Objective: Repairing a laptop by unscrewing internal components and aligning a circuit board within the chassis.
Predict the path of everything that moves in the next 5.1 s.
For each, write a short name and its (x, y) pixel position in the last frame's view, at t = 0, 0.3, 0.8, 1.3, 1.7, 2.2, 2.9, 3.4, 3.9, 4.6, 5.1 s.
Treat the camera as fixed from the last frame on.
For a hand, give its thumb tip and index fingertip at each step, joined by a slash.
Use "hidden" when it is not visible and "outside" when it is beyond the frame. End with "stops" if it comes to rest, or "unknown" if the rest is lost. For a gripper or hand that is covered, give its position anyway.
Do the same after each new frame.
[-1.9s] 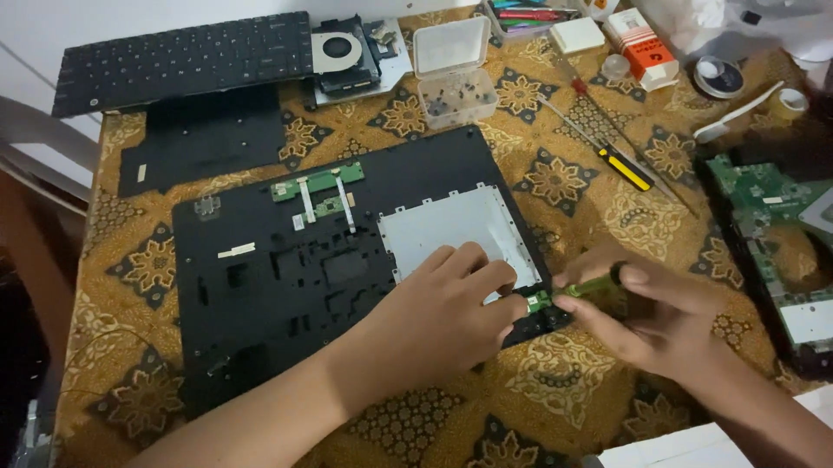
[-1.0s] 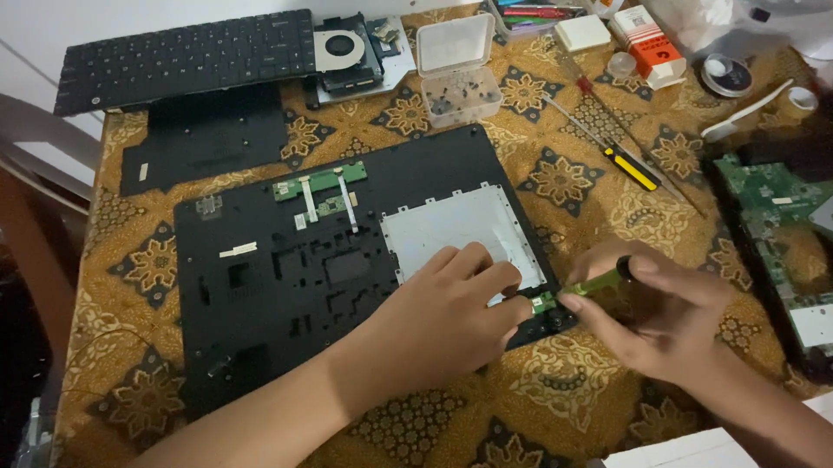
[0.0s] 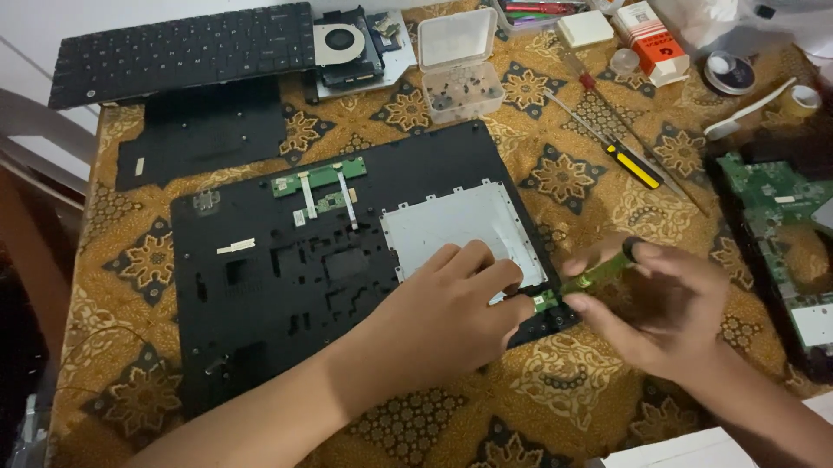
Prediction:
green precision screwdriver: (600, 270) (600, 265) (602, 259) (613, 256) (623, 242) (627, 250) (668, 213) (611, 186) (598, 196) (596, 197) (590, 196)
narrow green circuit board with ribbon cable: (540, 302) (540, 302) (540, 302) (540, 302) (540, 302) (540, 302) (540, 302) (540, 302) (529, 317) (513, 317) (331, 39)
left hand: (498, 312)/(512, 309) (502, 311)/(511, 311) (499, 315)/(511, 311) (502, 312)/(508, 312) (529, 326)/(519, 282) (525, 292)/(510, 297) (444, 77)/(435, 91) (436, 171)/(441, 166) (510, 343)/(500, 308) (510, 316)/(504, 327) (332, 37)/(326, 21)
right hand: (577, 298)/(637, 253) (577, 292)/(640, 239) (581, 291)/(639, 229) (586, 286)/(657, 224) (581, 275)/(684, 204) (583, 275)/(692, 223) (598, 248)/(723, 189) (607, 227)/(581, 210) (594, 239)/(568, 227) (589, 243)/(564, 226) (578, 240)/(563, 233)

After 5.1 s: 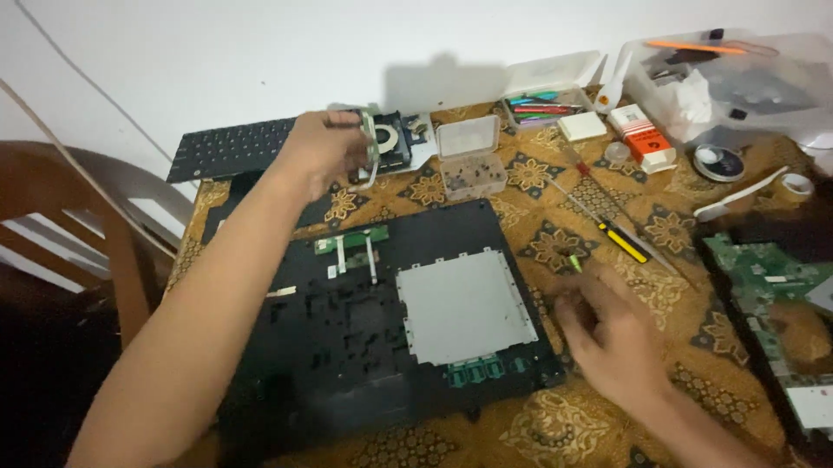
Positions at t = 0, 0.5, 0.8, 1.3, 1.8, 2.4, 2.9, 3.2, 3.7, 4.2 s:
green precision screwdriver: (575, 264) (578, 262) (570, 232) (364, 161) (356, 169) (377, 193) (377, 199) (372, 201) (356, 210) (355, 211)
left hand: (370, 139)/(368, 128) (335, 138)/(341, 125) (278, 238)/(295, 234) (308, 243)/(320, 228) (312, 252)/(319, 228) (323, 247)/(326, 244) (316, 249)/(325, 243) stops
right hand: (566, 302)/(553, 296) (564, 295)/(549, 293) (581, 268)/(547, 256) (356, 175)/(372, 145) (348, 183)/(361, 145) (386, 224)/(376, 223) (375, 235)/(377, 227) (373, 234)/(368, 228) (357, 245)/(350, 236) (354, 244)/(348, 238)

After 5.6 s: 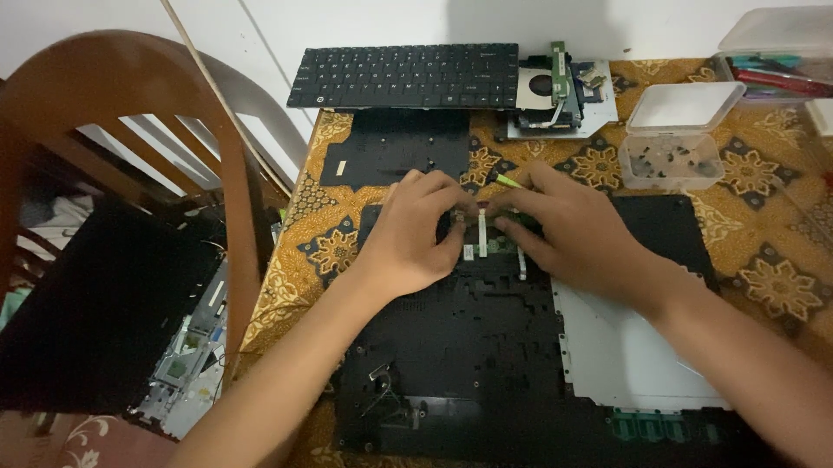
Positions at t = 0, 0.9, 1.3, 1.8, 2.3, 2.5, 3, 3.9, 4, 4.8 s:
green precision screwdriver: (509, 182) (508, 181) (517, 171) (507, 176) (501, 176) (500, 178) (521, 171) (513, 203) (512, 202) (610, 124)
left hand: (459, 220)/(476, 213) (459, 216)/(479, 212) (456, 221)/(472, 208) (472, 213)/(478, 206) (470, 211)/(476, 207) (473, 207)/(477, 204) (459, 210)/(472, 209) (456, 243)/(466, 252) (456, 242)/(469, 250) (419, 217)/(449, 210)
right hand: (503, 221)/(494, 210) (502, 221)/(491, 208) (503, 221)/(494, 204) (500, 218)/(493, 206) (497, 214)/(493, 206) (498, 213)/(497, 206) (507, 210)/(503, 203) (505, 248)/(506, 244) (505, 248)/(507, 246) (575, 153)/(546, 141)

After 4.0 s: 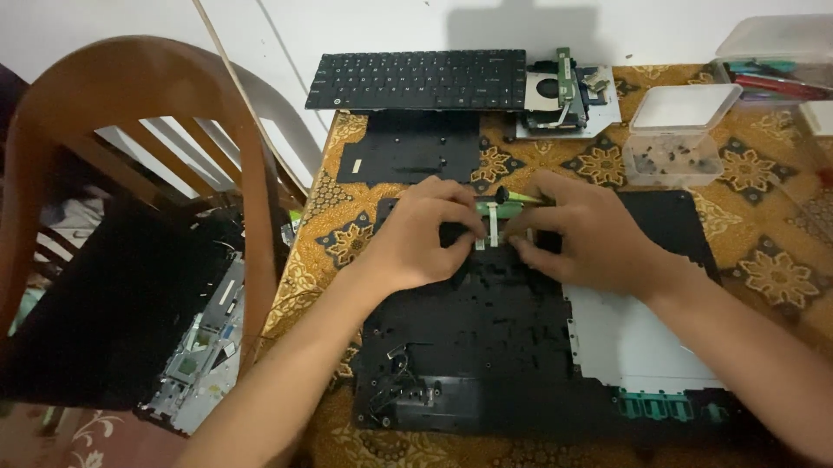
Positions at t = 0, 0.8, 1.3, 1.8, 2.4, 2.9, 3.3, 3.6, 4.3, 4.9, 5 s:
green precision screwdriver: (523, 196) (616, 121) (607, 140) (599, 157) (541, 198) (578, 173) (571, 222) (575, 234) (567, 244) stops
left hand: (471, 232)/(483, 240) (433, 211)/(462, 204) (459, 209)/(470, 200) (477, 223)/(488, 220) (487, 235)/(491, 233) (470, 239)/(487, 225) (452, 236)/(484, 249) (452, 238)/(489, 249) (445, 240)/(494, 244) stops
right hand: (517, 239)/(518, 238) (583, 148)/(556, 138) (596, 142)/(607, 111) (571, 169)/(583, 130) (539, 209)/(531, 173) (578, 166)/(565, 170) (562, 228)/(568, 222) (565, 238)/(566, 234) (550, 252)/(538, 236) (555, 248)/(545, 236) (556, 245)/(547, 234)

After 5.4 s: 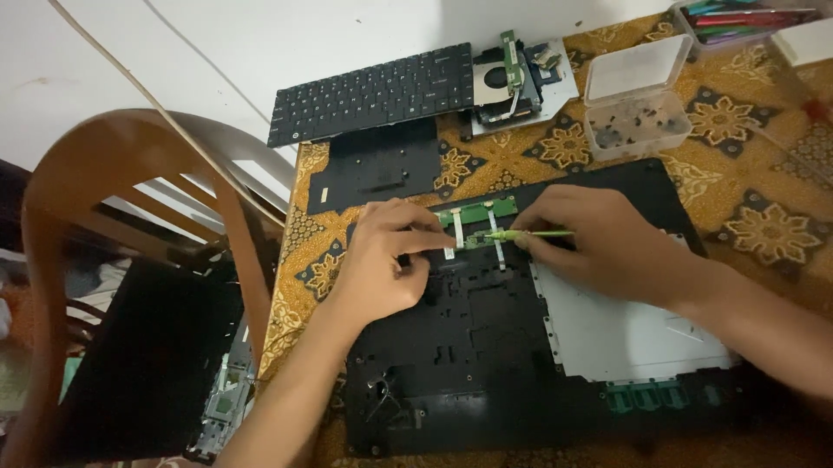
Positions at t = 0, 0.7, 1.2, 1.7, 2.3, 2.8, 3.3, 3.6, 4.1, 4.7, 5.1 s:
green precision screwdriver: (534, 234) (532, 231) (531, 229) (531, 228) (531, 229) (532, 229) (532, 228) (550, 198) (603, 151) (551, 165) (546, 171)
short white ribbon cable: (458, 230) (457, 226) (460, 227) (456, 215) (453, 213) (453, 214) (454, 215) (452, 217) (460, 234) stops
left hand: (411, 257)/(456, 250) (456, 243)/(454, 243) (454, 241)/(457, 232) (463, 224)/(451, 211) (444, 199)/(455, 209) (444, 197)/(453, 217) (448, 203)/(453, 214) (447, 202)/(453, 206) (431, 191)/(441, 202) (445, 203)/(452, 207) (446, 204)/(454, 202)
right hand: (521, 243)/(512, 233) (521, 240)/(514, 229) (521, 238)/(513, 229) (522, 237)/(513, 226) (520, 238)/(514, 226) (521, 237)/(512, 224) (521, 238)/(513, 226) (537, 202)/(532, 192) (559, 169)/(565, 176) (535, 170)/(538, 183) (529, 174)/(533, 184)

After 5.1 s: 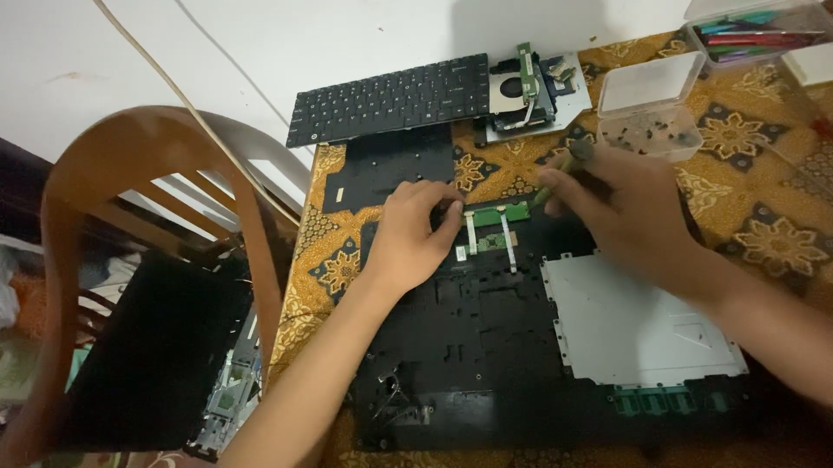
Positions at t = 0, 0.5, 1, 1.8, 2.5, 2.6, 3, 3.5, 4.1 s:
green precision screwdriver: (560, 174) (547, 149) (538, 168) (529, 181) hidden hidden hidden (549, 174) (544, 172)
left hand: (460, 205)/(467, 204) (479, 204)/(492, 206) (480, 210)/(495, 199) (486, 221)/(490, 206) (483, 220)/(483, 205) (482, 221)/(483, 206) (477, 222)/(482, 205) (478, 221)/(490, 202) (476, 220)/(488, 198)
right hand: (543, 177)/(547, 187) (527, 179)/(544, 130) (530, 191)/(537, 141) (534, 152)/(546, 148) (527, 136)/(531, 168) (526, 138)/(528, 170) (531, 120)/(513, 151) (539, 142)/(536, 114) (531, 198)/(549, 143)

